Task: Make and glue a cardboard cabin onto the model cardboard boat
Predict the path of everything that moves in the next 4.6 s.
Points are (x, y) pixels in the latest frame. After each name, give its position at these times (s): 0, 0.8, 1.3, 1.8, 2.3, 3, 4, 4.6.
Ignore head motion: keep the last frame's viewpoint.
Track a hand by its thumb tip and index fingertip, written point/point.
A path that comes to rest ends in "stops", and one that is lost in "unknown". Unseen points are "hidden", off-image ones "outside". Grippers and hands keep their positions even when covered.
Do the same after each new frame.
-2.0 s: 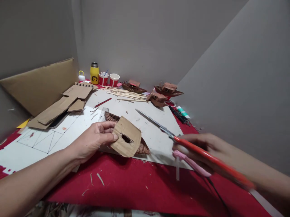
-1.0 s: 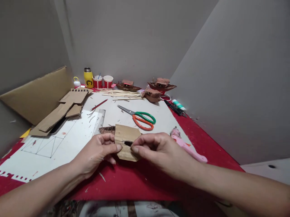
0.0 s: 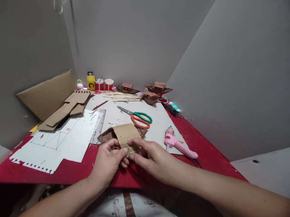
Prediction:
cardboard model boat with tan cabin: (126, 136) (125, 134) (123, 133) (122, 134) (121, 134) (119, 131) (115, 123) (111, 121)
left hand: (132, 148)/(127, 148) (131, 144)/(126, 142) (130, 144)/(125, 140) (126, 140)/(123, 138) (125, 141)/(123, 139) (121, 136)/(119, 136) (107, 134)/(111, 134) (103, 131)/(107, 130)
right hand: (128, 154)/(127, 154) (129, 147)/(123, 148) (127, 145)/(125, 150) (136, 139)/(131, 138) (133, 138)/(129, 139) (127, 133)/(131, 133) (123, 123)/(127, 121) (118, 120)/(122, 119)

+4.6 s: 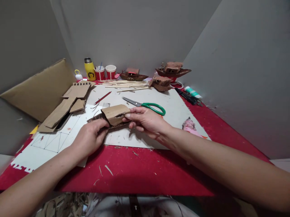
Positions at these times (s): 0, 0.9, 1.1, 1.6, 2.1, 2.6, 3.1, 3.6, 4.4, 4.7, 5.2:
cardboard model boat with tan cabin: (116, 118) (118, 120) (118, 120) (116, 117) (115, 117) (108, 113) (127, 120) (159, 174) (121, 120) stops
left hand: (107, 129)/(111, 128) (109, 132)/(114, 129) (113, 134)/(115, 127) (115, 129)/(116, 121) (114, 129)/(113, 122) (106, 124)/(104, 121) (110, 145)/(117, 151) unknown
right hand: (123, 116)/(128, 114) (125, 125)/(130, 124) (125, 125)/(131, 125) (123, 123)/(125, 125) (120, 122)/(119, 123) (165, 103)/(159, 100) unknown

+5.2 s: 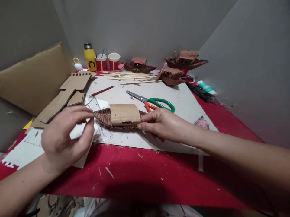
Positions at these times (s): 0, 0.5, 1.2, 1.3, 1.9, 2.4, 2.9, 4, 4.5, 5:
cardboard model boat with tan cabin: (124, 118) (122, 116) (120, 119) (120, 118) (123, 124) (134, 124) (127, 132) (127, 144) (132, 141) (130, 94)
left hand: (94, 124)/(98, 118) (115, 128)/(113, 100) (115, 126)/(115, 103) (115, 127)/(114, 104) (116, 131)/(117, 110) (103, 105)/(110, 104) (102, 104)/(118, 122) (110, 139)/(117, 142) (115, 133)/(121, 139) (108, 87)/(119, 89)
right hand: (139, 127)/(144, 136) (137, 127)/(138, 135) (139, 114)/(131, 102) (135, 114)/(126, 102) (135, 115)/(126, 113) (136, 117)/(136, 115) (132, 124)/(133, 121) (131, 130)/(129, 134) (139, 130)/(135, 135) (138, 96)/(130, 91)

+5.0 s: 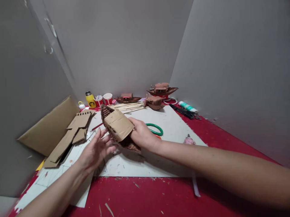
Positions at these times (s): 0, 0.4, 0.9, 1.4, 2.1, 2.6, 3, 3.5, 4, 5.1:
cardboard model boat with tan cabin: (120, 128) (104, 143) (115, 160) (113, 163) (115, 168) (122, 170) (123, 161) (126, 154) (128, 154) (127, 164)
left hand: (102, 128)/(112, 125) (95, 129)/(111, 128) (109, 134)/(121, 133) (110, 137)/(123, 138) (114, 143)/(122, 146) (120, 146)/(126, 154) (110, 146)/(119, 144) (115, 154)/(122, 143) (115, 160)/(124, 149) (112, 173)/(121, 167)
right hand: (127, 129)/(120, 126) (116, 157)/(115, 145) (125, 166)/(108, 139) (118, 174)/(107, 153) (111, 175)/(104, 149) (127, 152)/(114, 145) (125, 141)/(120, 143) (130, 137)/(122, 133) (132, 138)/(129, 141) (133, 151)/(129, 151)

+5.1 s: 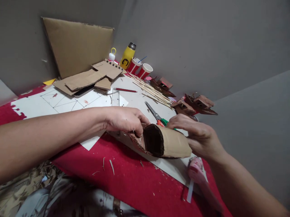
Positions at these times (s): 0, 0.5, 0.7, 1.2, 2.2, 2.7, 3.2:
cardboard model boat with tan cabin: (162, 142) (162, 139) (157, 141) (155, 137) (159, 121) (154, 119) (152, 119)
left hand: (141, 139)/(155, 141) (149, 137)/(158, 136) (144, 134)/(145, 137) (140, 122)/(147, 127) (138, 110)/(161, 104) (160, 121)/(147, 125) (155, 119)/(148, 124)
right hand: (174, 134)/(166, 131) (167, 131)/(167, 130) (164, 132)/(162, 131) (169, 128)/(164, 126) (271, 184)/(278, 170) unknown

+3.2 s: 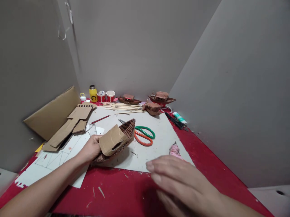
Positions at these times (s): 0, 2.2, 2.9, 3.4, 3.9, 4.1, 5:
cardboard model boat with tan cabin: (114, 143) (127, 166) (128, 171) (127, 174) (126, 178) (125, 177) (124, 177)
pink hot glue gun: (176, 153) (153, 140) (151, 153) (150, 165) (144, 168) (137, 166) hidden
left hand: (114, 143)/(115, 147) (110, 159)/(119, 154) (110, 178)/(123, 174) (111, 183)/(121, 178) (113, 184)/(122, 177) (113, 182)/(121, 174) (112, 177)/(120, 173)

